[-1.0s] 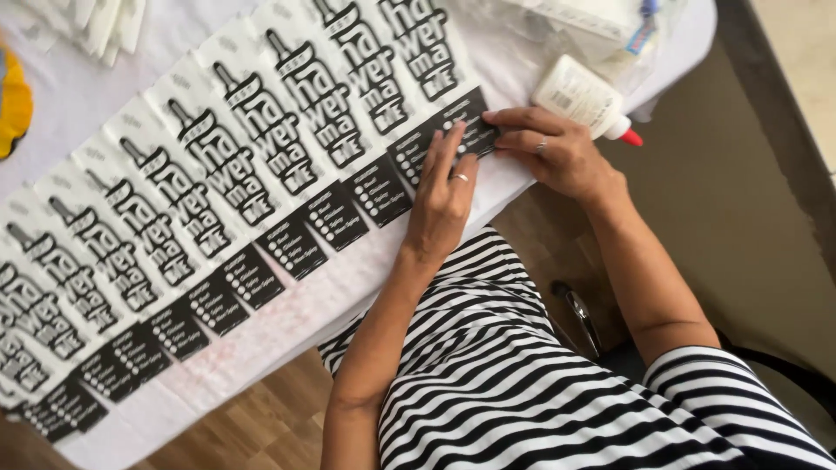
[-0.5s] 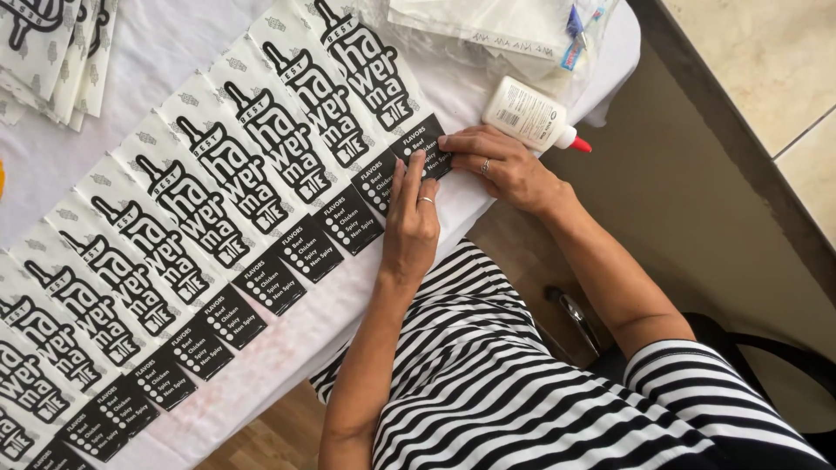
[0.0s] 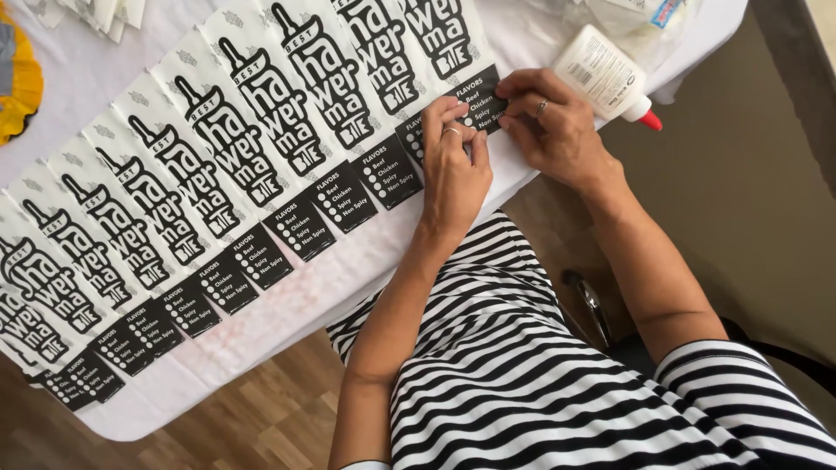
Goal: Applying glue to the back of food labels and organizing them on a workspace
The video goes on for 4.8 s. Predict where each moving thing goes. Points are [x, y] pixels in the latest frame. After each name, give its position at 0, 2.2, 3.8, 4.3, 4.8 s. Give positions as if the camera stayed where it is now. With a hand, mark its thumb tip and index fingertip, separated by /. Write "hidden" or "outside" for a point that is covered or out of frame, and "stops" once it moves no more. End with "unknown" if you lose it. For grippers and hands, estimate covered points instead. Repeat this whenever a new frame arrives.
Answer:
black-and-white shawarma wrapper: [438, 31] [444, 9] [441, 21] [452, 41] [452, 41]
left hand: [479, 130]/[477, 142] [483, 137]/[472, 126] [478, 147]/[484, 118] [439, 157]/[443, 143] [414, 188]/[411, 173]
right hand: [504, 112]/[510, 116] outside [683, 6]/outside unknown

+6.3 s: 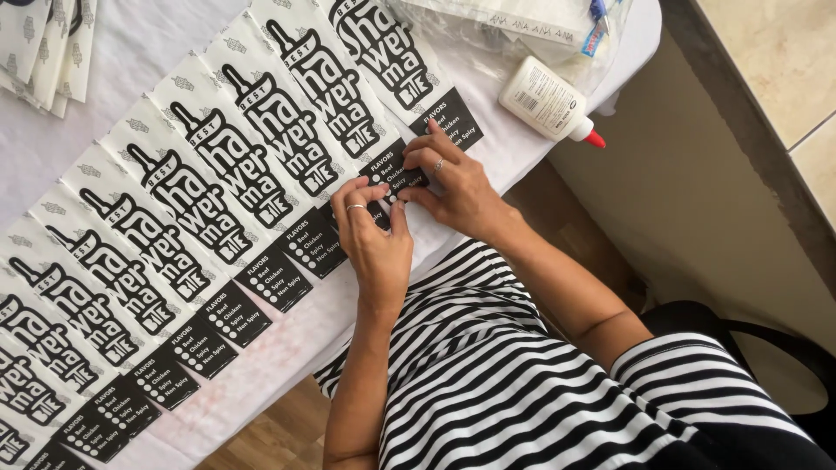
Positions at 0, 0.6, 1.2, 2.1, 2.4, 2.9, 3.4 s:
black-and-white shawarma wrapper: [337, 99] [340, 111] [338, 111] [385, 55] stops
left hand: [398, 201]/[386, 197] [400, 202]/[387, 194] [380, 228]/[378, 219] [366, 243]/[358, 237] [361, 233]/[362, 240] [358, 237]/[341, 229] [371, 224]/[344, 226]
right hand: [401, 188]/[410, 172] [411, 178]/[409, 172] [394, 191]/[378, 186] [378, 226]/[377, 227] [369, 226]/[379, 225] [355, 230]/[353, 214] [371, 215]/[356, 208]

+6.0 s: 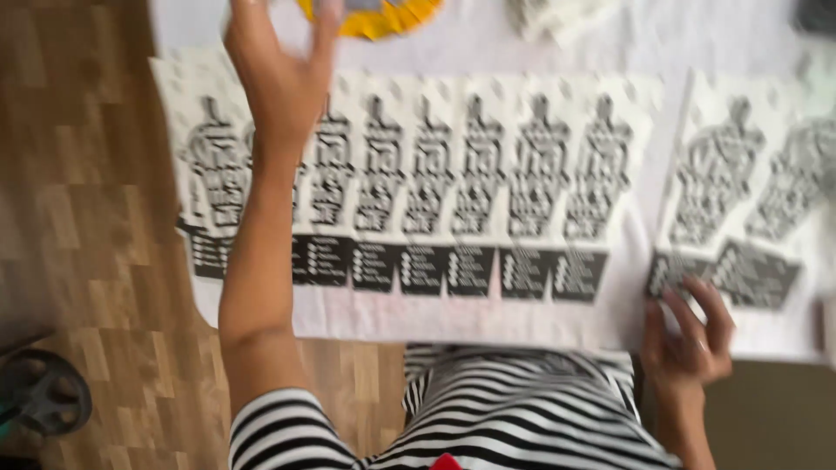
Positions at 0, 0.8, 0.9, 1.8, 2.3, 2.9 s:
black-and-white shawarma wrapper: [712, 180] [712, 227] stops
black-and-white shawarma wrapper: [596, 180] [584, 188] [584, 190] [579, 187] [591, 172] [590, 169]
right hand: [654, 298]/[666, 294] [603, 320]/[604, 318] [609, 322]/[606, 323] [600, 305]/[606, 313] [588, 312]/[601, 316] [583, 300]/[609, 311]

